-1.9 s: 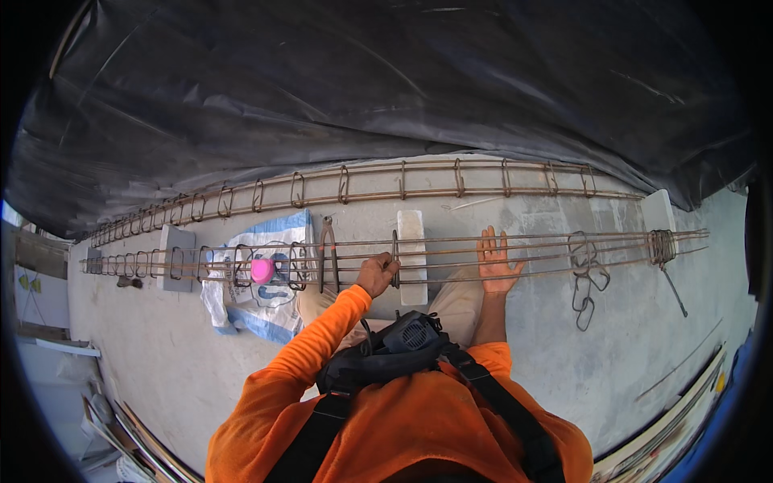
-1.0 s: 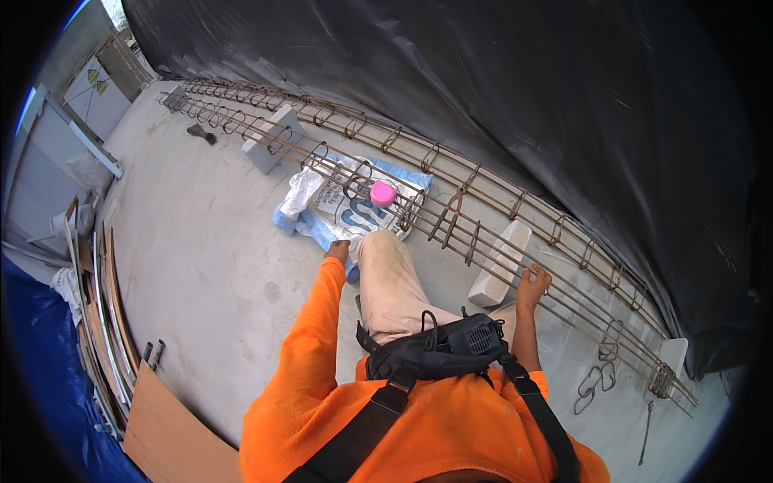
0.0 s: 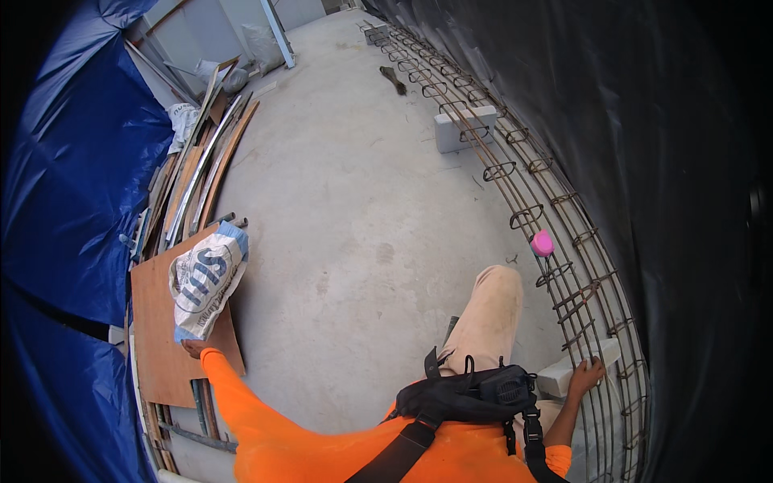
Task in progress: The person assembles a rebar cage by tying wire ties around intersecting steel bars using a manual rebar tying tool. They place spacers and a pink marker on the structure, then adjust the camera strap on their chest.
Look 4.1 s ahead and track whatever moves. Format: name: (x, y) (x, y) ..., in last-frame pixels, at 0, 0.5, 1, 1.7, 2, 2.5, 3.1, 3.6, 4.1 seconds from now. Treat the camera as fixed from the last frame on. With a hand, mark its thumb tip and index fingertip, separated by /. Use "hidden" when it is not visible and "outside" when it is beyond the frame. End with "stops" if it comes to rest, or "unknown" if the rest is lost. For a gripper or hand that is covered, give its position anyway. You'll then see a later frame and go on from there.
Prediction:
white and blue woven sack: (207, 278) (231, 294) stops
left hand: (177, 342)/(176, 338) (402, 345)/(403, 342) (359, 329)/(357, 326) (344, 339)/(341, 335) (338, 332)/(337, 333) (326, 329)/(326, 327) (324, 283)/(328, 278) (377, 143)/(379, 144) (402, 105)/(401, 106)
right hand: (582, 360)/(593, 356) (561, 361)/(595, 345) (563, 366)/(597, 344) (584, 365)/(610, 350) (569, 342)/(598, 332) (562, 259)/(574, 264) (420, 124)/(429, 114) (434, 108)/(449, 95) (436, 111)/(449, 98)

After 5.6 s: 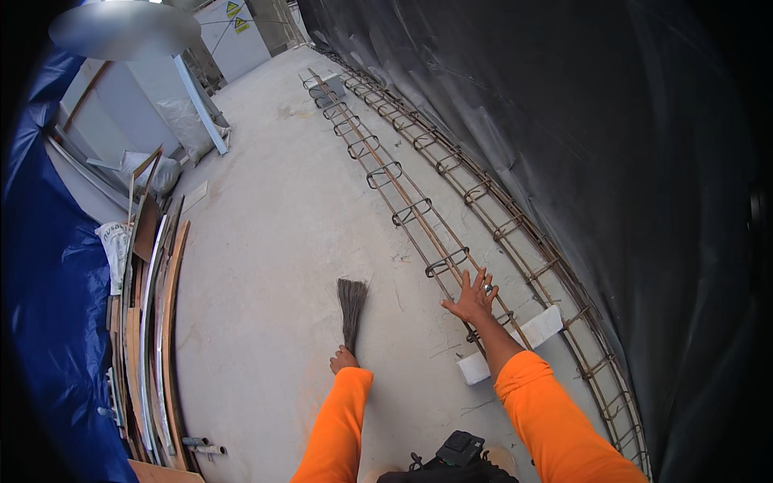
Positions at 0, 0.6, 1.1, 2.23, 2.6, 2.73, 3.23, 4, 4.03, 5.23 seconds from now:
bundle of tie wire: (350, 328) outside outside outside (452, 450) (451, 435) (482, 441) stops
left hand: (359, 358)/(342, 348) outside outside outside (457, 444)/(464, 447) (462, 433)/(470, 432) outside unknown
right hand: (452, 305)/(473, 272) (393, 481)/(362, 478) outside outside unknown

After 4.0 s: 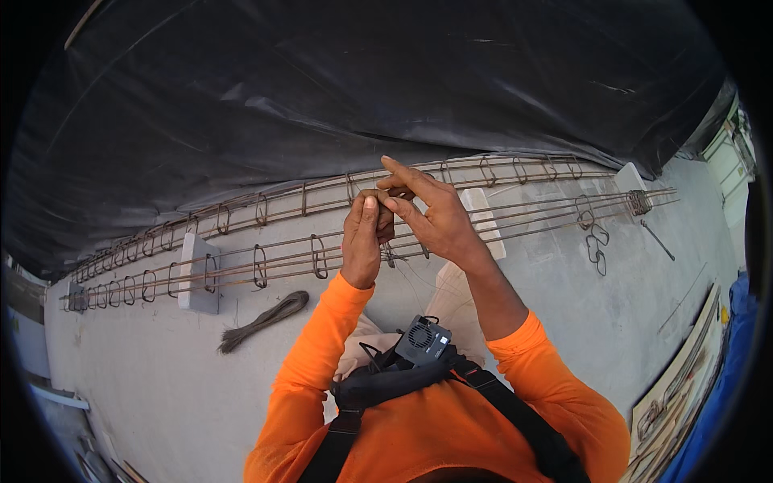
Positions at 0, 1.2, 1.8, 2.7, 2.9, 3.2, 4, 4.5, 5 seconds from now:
thin strand of tie wire: (386, 200) (378, 218) (420, 227) (440, 206) (430, 220) (393, 271) (393, 356) (397, 358) (403, 344)
left hand: (363, 198)/(383, 204) (250, 143)/(264, 137) (423, 184)/(428, 197) (437, 209)/(442, 219) (428, 221)/(436, 232) (391, 268)/(390, 281) (399, 371)/(388, 369) (401, 361)/(397, 360) (409, 350)/(406, 342)
right hand: (396, 209)/(389, 175) (447, 262)/(437, 251) (408, 295)/(412, 288) (446, 192)/(450, 166) (430, 208)/(430, 183) (433, 315)/(415, 277) (451, 367)/(420, 350) (446, 382)/(431, 373) (453, 351)/(450, 343)

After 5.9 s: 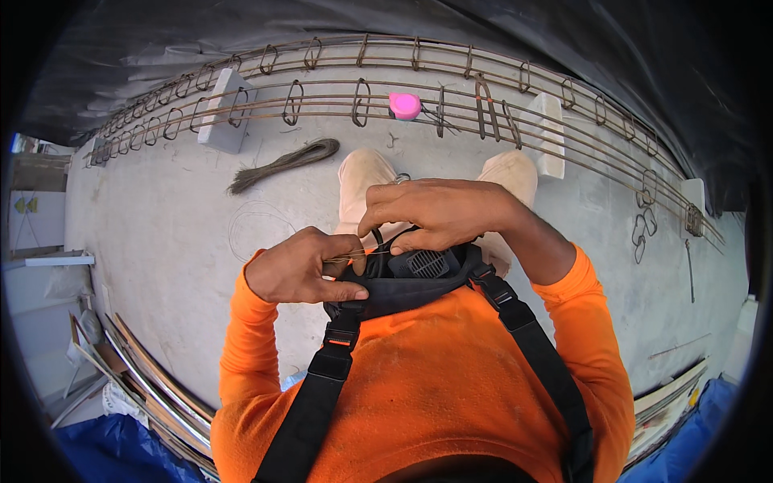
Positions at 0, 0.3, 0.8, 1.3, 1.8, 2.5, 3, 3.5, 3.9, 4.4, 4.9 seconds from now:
thin strand of tie wire: (350, 257) (353, 266) (350, 270) (338, 274) (343, 295) (366, 258) (342, 254) (446, 235) (432, 249) (439, 249) (471, 244)
left hand: (363, 300)/(353, 275) (361, 305)/(349, 282) (358, 301)/(345, 286) (350, 293)/(341, 286) (349, 311)/(340, 302) (377, 284)/(348, 278) (353, 263)/(340, 266) (442, 245)/(433, 237) (421, 258)/(421, 249) (431, 259)/(434, 249) (463, 253)/(460, 244)
right hand: (396, 257)/(389, 246) (407, 264)/(409, 251) (385, 279)/(386, 263) (386, 253)/(386, 241) (408, 272)/(424, 252) (402, 252)/(403, 243) (453, 235)/(444, 219) (455, 241)/(462, 236) (437, 245)/(464, 238) (417, 289)/(431, 248) (468, 279)/(464, 261)

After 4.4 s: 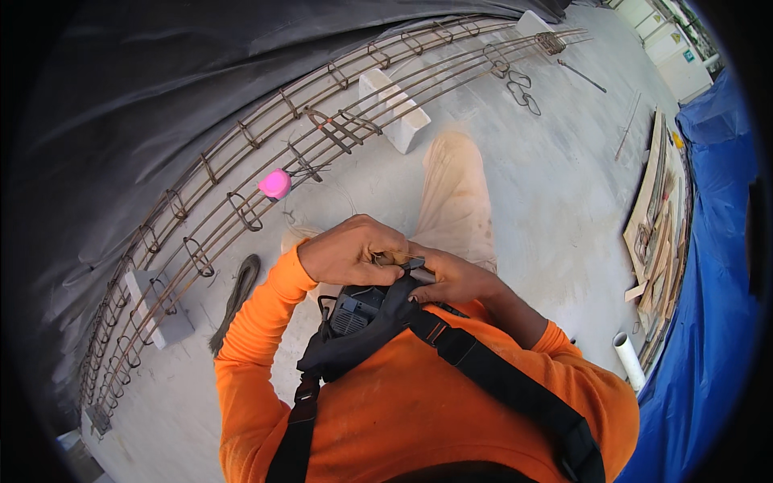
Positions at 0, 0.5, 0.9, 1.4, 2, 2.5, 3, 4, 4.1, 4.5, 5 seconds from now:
thin strand of tie wire: (396, 266) (413, 240) (384, 171) (383, 113) (387, 135) (375, 146) (364, 145) (401, 155) (401, 154) (416, 145) (413, 149)
left hand: (398, 277)/(392, 269) (414, 251)/(406, 248) (389, 172)/(385, 192) (344, 65)/(370, 63) (351, 124)/(365, 112) (325, 137)/(338, 124) (345, 119)/(361, 121) (301, 115)/(314, 109) (300, 112)/(312, 105) (388, 122)/(403, 121) (388, 148)/(392, 146)
right hand: (410, 304)/(390, 269) (435, 261)/(420, 253) (401, 173)/(386, 163) (373, 129)/(362, 121) (406, 142)/(394, 149) (401, 151)/(389, 157) (347, 128)/(321, 93) (462, 171)/(458, 174) (460, 171)/(456, 173) (428, 145)/(424, 144) (432, 139)/(428, 152)

